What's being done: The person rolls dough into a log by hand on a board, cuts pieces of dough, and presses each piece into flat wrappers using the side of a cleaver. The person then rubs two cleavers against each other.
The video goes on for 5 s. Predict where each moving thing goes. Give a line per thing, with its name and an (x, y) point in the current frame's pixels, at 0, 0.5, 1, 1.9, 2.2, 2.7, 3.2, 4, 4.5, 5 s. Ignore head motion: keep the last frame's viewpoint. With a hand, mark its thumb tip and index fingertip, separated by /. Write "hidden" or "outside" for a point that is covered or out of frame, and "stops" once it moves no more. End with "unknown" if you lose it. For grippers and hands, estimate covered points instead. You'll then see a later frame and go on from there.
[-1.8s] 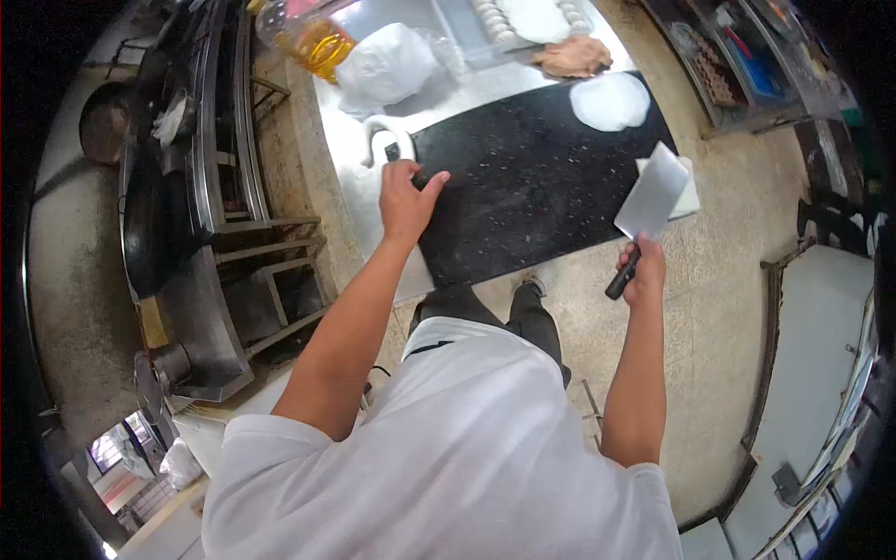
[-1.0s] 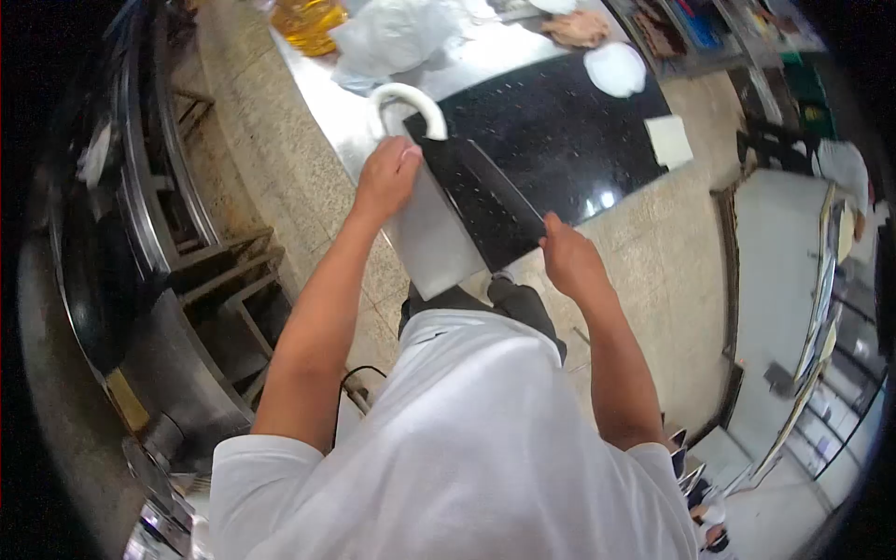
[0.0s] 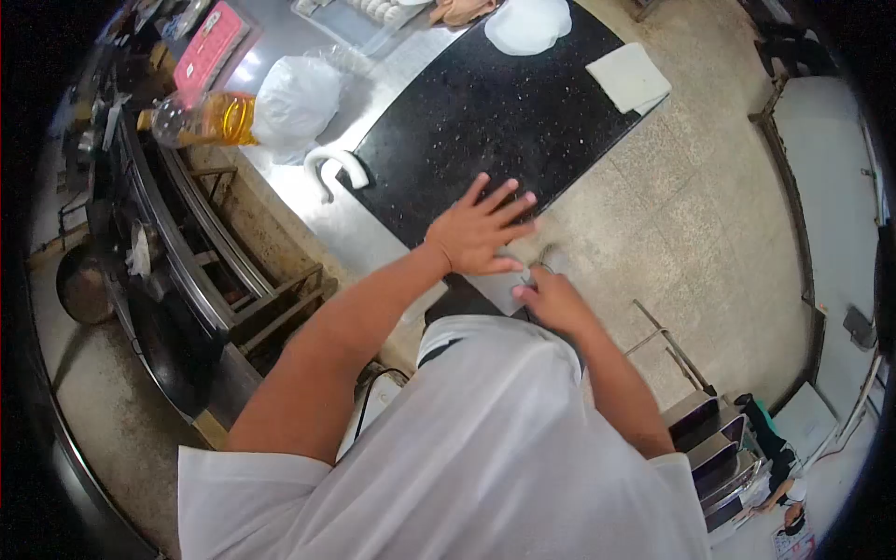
steel cleaver with black handle: (501, 283) (512, 277) (513, 276) (510, 262) (520, 200) (525, 206) (532, 208) (519, 267) (508, 258) (547, 211)
small piece of white dough: (426, 210) (477, 213) stops
left hand: (522, 260)/(539, 214) (498, 298)/(538, 267) (520, 275)/(549, 238) (525, 246)/(548, 207) (537, 192)/(556, 153) (545, 196)/(559, 156) (551, 195)/(567, 156) (538, 264)/(561, 223) (534, 244)/(559, 205) (569, 168)/(566, 126)
right hand: (517, 291)/(526, 281) (513, 300)/(534, 263) (511, 297)/(537, 275) (515, 292)/(543, 267) (530, 232)/(562, 204) (535, 241)/(564, 210) (540, 241)/(570, 218) (527, 297)/(546, 268) (516, 290)/(536, 261) (533, 256)/(568, 239)

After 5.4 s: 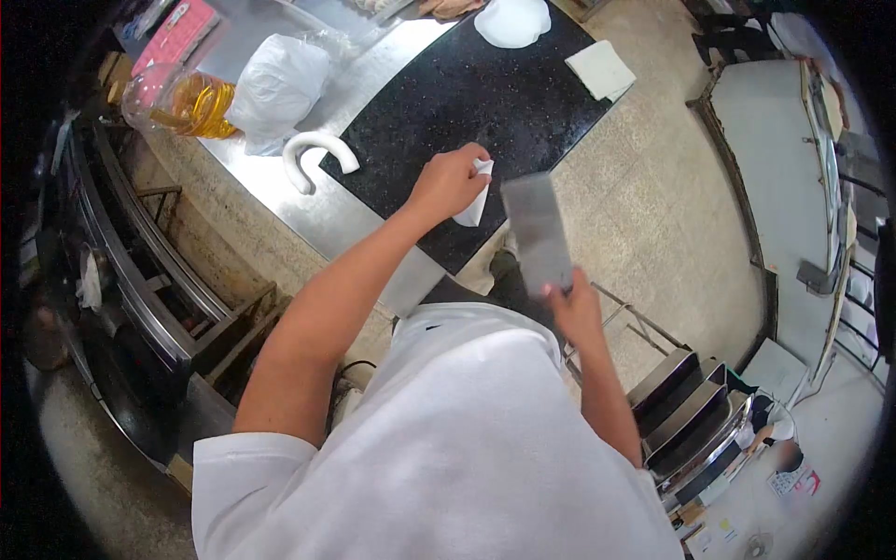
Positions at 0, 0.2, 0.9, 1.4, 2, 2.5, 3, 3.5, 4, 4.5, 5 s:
steel cleaver with black handle: (539, 242) (486, 167) (631, 133) (555, 121) (400, 173) (670, 160) (520, 232) (509, 244) (498, 247) (505, 250) (512, 252)
small piece of white dough: (475, 197) (480, 193) (506, 30) (506, 30) (506, 30) (506, 30) hidden hidden hidden hidden hidden
small piece of white dough: hidden hidden hidden hidden (325, 180) hidden hidden hidden hidden (474, 189) (474, 189)
left hand: (492, 180)/(482, 163) (483, 182)/(478, 164) (484, 43)/(465, 27) (364, 164)/(340, 170) (330, 178)/(326, 175) (518, 209)/(520, 167) (528, 218)/(542, 172) (513, 251)/(531, 215) (516, 240)/(534, 206) (525, 245)/(541, 213) (531, 248)/(545, 215)
right hand: (542, 288)/(562, 272) (510, 213)/(526, 198) (643, 176)/(646, 175) (567, 161)/(568, 162) (455, 204)/(456, 194) (664, 198)/(653, 202) (536, 243)/(541, 239) (515, 271)/(523, 244) (504, 286)/(524, 260) (511, 284)/(531, 254) (516, 280)/(537, 254)

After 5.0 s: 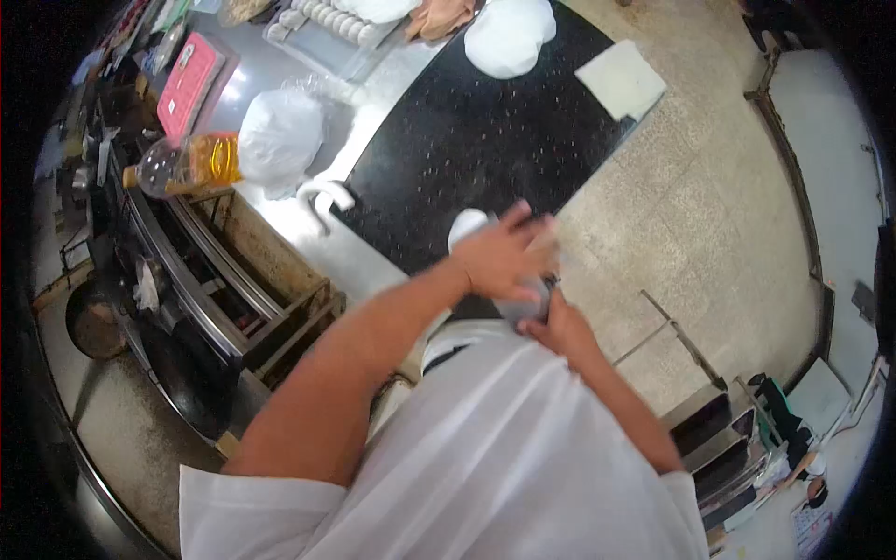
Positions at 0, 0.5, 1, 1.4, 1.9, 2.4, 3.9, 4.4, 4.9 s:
steel cleaver with black handle: (518, 294) (521, 289) (519, 284) (541, 223) (546, 209) (548, 270) (448, 189) (361, 303) (427, 304)
curved white dough log: (315, 186) (315, 186) (315, 186) (315, 186) (315, 186) (315, 186) (306, 187) (339, 220) (336, 230)
small piece of white dough: (470, 231) (470, 231) (470, 231) (470, 231) (470, 231) (475, 243) (486, 53) stops
small piece of white dough: hidden hidden hidden hidden hidden hidden hidden (375, 267) (333, 274)
left hand: (534, 294)/(554, 257) (535, 287)/(557, 249) (542, 271)/(559, 224) (571, 216)/(587, 167) (565, 204)/(587, 158) (497, 229)/(490, 207) (337, 214)/(324, 214) (351, 292)/(341, 281) (327, 277)/(328, 281)
right hand: (521, 322)/(549, 292) (528, 320)/(552, 290) (529, 306)/(547, 275) (549, 258)/(577, 231) (549, 245)/(581, 220) (552, 320)/(575, 309) (487, 230)/(494, 224) (396, 326)/(398, 321) (471, 335)/(475, 324)

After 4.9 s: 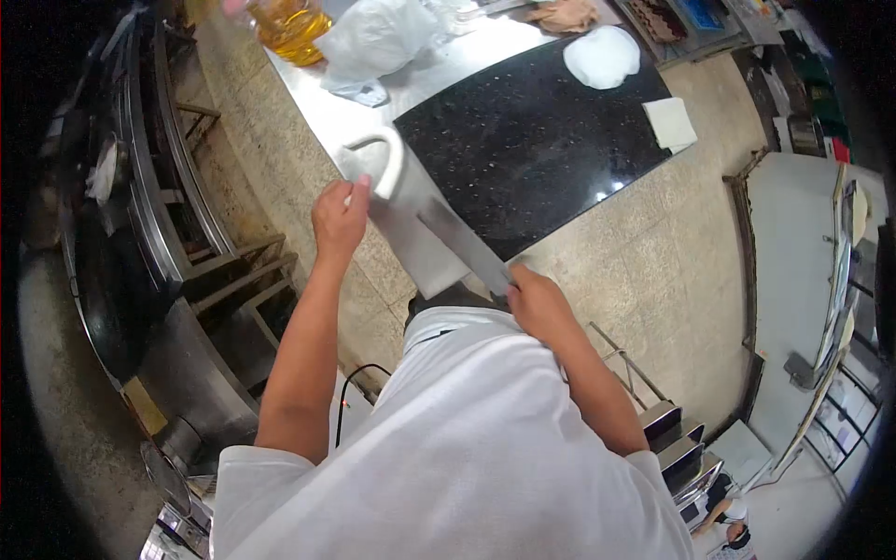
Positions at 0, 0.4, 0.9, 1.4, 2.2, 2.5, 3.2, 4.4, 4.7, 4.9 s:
steel cleaver with black handle: (469, 248) (706, 224) (579, 244) (549, 253) (566, 200) (555, 263) (582, 191) (595, 200) (551, 287) (580, 196)
small piece of white dough: (349, 199) hidden hidden hidden (538, 198) stops
left hand: (370, 185)/(364, 192) (569, 224)/(578, 185) (585, 227)/(602, 190) (571, 239)/(595, 208) (592, 191)/(613, 166) (570, 266)/(593, 241) (605, 185)/(618, 154) (620, 183)/(637, 144) (559, 193)/(552, 176) (549, 191)/(550, 175)
right hand: (509, 288)/(514, 279) (695, 260)/(687, 254) (586, 252)/(586, 256) (555, 270)/(564, 255) (571, 228)/(594, 213) (552, 283)/(575, 261) (586, 224)/(604, 210) (577, 237)/(605, 227) (550, 331)/(569, 322) (588, 243)/(602, 242)

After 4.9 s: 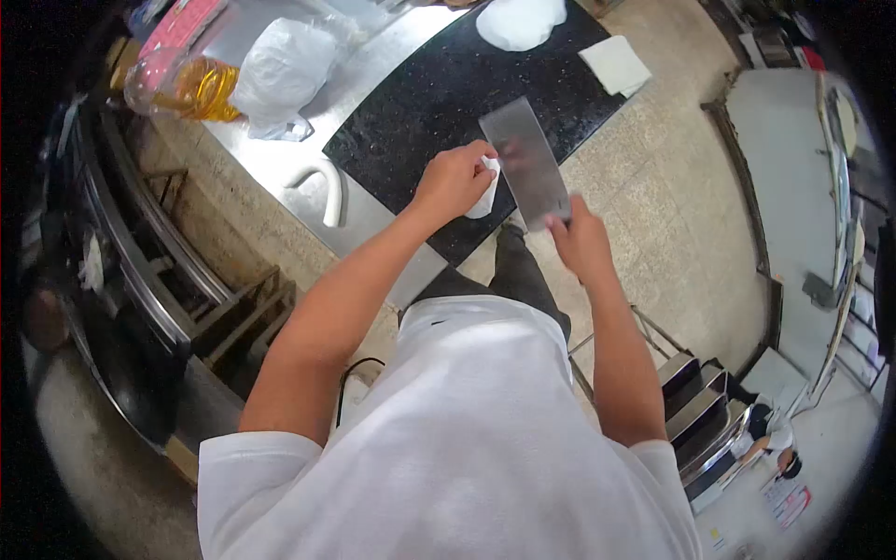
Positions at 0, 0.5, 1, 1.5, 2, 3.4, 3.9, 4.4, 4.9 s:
steel cleaver with black handle: (529, 169) (536, 126) (535, 120) (460, 231) (619, 264) (614, 270) (723, 172) (609, 119) (496, 229)
small piece of white dough: (484, 192) (489, 164) (490, 170) (443, 229) (393, 217) hidden hidden hidden hidden
left hand: (493, 175)/(490, 157) (492, 176)/(479, 156) (499, 197)/(491, 157) (443, 252)/(450, 231) (385, 176)/(396, 173) (515, 198)/(517, 150) (520, 188)/(518, 141) (528, 208)/(527, 161) (522, 217)/(539, 175)
right hand: (549, 218)/(565, 212) (568, 164)/(578, 155) (568, 159)/(579, 148) (485, 281)/(502, 265) (601, 278)/(571, 291) (602, 295)/(576, 302) (696, 212)/(683, 207) (610, 147)/(610, 161) (516, 241)/(520, 235)

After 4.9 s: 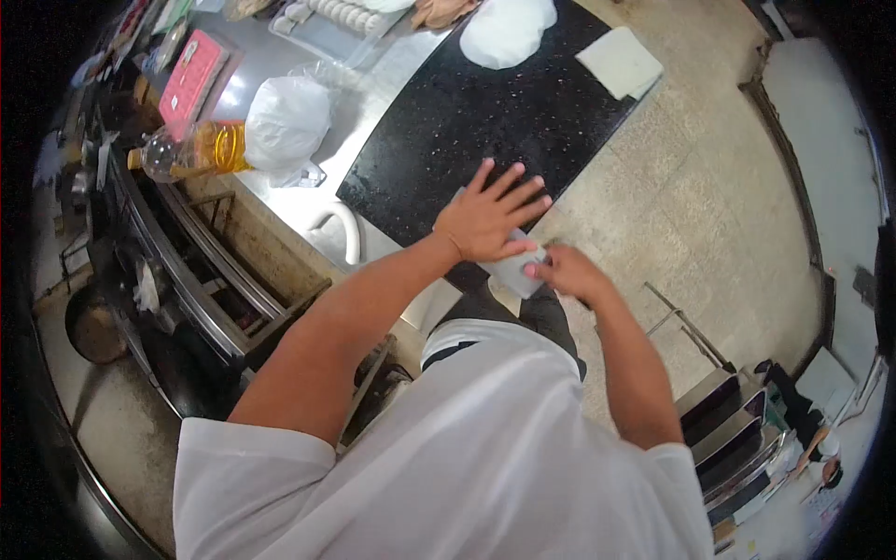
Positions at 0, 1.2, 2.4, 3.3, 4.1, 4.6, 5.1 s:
steel cleaver with black handle: (507, 258) (519, 207) (532, 271) (546, 193) (483, 247) (596, 215) (557, 136)
small piece of white dough: hidden (482, 223) (482, 223) (482, 223) (470, 240) (497, 35) (478, 49)
left hand: (529, 247)/(544, 201) (541, 201)/(557, 155) (557, 274)/(577, 234) (570, 164)/(579, 117) (471, 230)/(470, 205) (486, 54)/(477, 42) (596, 101)/(579, 109)
right hand: (529, 268)/(536, 259) (529, 246)/(553, 216) (536, 301)/(558, 272) (549, 229)/(581, 207) (514, 274)/(526, 247) (629, 255)/(632, 244) (598, 170)/(594, 120)

